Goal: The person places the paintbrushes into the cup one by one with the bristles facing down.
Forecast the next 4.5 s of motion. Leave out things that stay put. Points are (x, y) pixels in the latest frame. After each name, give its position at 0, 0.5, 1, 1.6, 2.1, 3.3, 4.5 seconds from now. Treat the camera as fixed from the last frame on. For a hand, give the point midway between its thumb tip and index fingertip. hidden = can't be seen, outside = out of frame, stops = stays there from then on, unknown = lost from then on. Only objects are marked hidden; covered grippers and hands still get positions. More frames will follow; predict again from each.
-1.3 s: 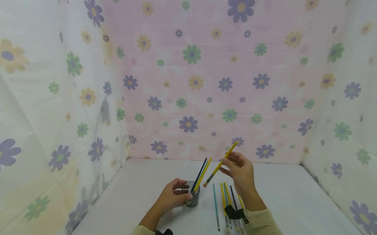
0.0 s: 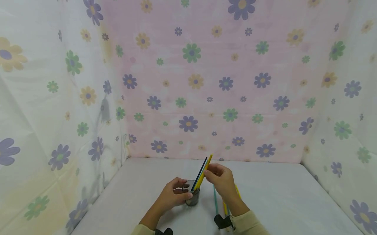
thin yellow paintbrush: (240, 198) (240, 198) (240, 198) (240, 198) (240, 198) (240, 198) (245, 208)
right hand: (201, 168) (198, 171) (200, 171) (205, 169) (213, 173) (232, 187) (238, 198)

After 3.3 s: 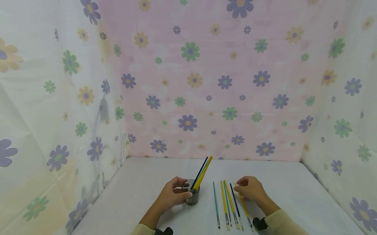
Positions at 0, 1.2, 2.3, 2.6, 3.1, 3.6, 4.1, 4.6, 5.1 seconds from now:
thin yellow paintbrush: (245, 208) (244, 207) (244, 194) (244, 189) (239, 179) (234, 171) (227, 167) (217, 166) (208, 170)
right hand: (232, 186) (238, 197) (238, 182) (237, 176) (235, 166) (231, 157) (227, 155) (218, 157) (209, 162)

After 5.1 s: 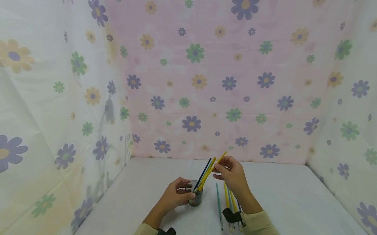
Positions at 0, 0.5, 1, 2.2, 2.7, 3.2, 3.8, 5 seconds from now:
thin yellow paintbrush: (212, 170) (208, 174) (206, 178) stops
right hand: (212, 163) (208, 166) (204, 171) (202, 177) (202, 176) (202, 174) (201, 174) (215, 177)

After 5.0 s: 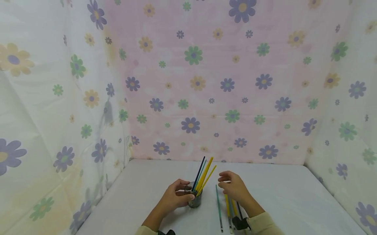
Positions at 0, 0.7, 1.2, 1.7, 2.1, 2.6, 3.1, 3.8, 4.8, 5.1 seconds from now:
thin black paintbrush: (240, 210) (240, 210) (240, 210) (240, 210) (240, 210) (242, 209) (243, 199) (233, 184) (214, 169) (207, 175)
right hand: (214, 179) (228, 189) (237, 197) (235, 200) (235, 201) (236, 198) (236, 188) (230, 175) (214, 162) (207, 166)

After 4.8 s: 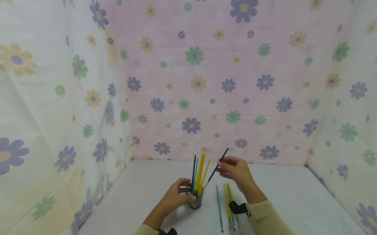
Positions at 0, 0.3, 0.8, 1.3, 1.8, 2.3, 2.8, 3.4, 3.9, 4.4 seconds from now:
thin black paintbrush: (215, 170) (208, 175) (204, 182) stops
right hand: (214, 162) (207, 166) (201, 175) (200, 178) (203, 178) (212, 179) (223, 184) (229, 194) stops

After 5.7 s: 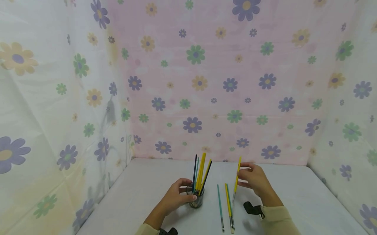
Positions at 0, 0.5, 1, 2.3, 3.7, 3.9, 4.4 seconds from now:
yellow paintbrush with pale bristles: (237, 181) (233, 172) (225, 168) (206, 181) stops
right hand: (234, 168) (233, 158) (226, 159) (207, 174) (210, 176) (214, 177) (223, 182)

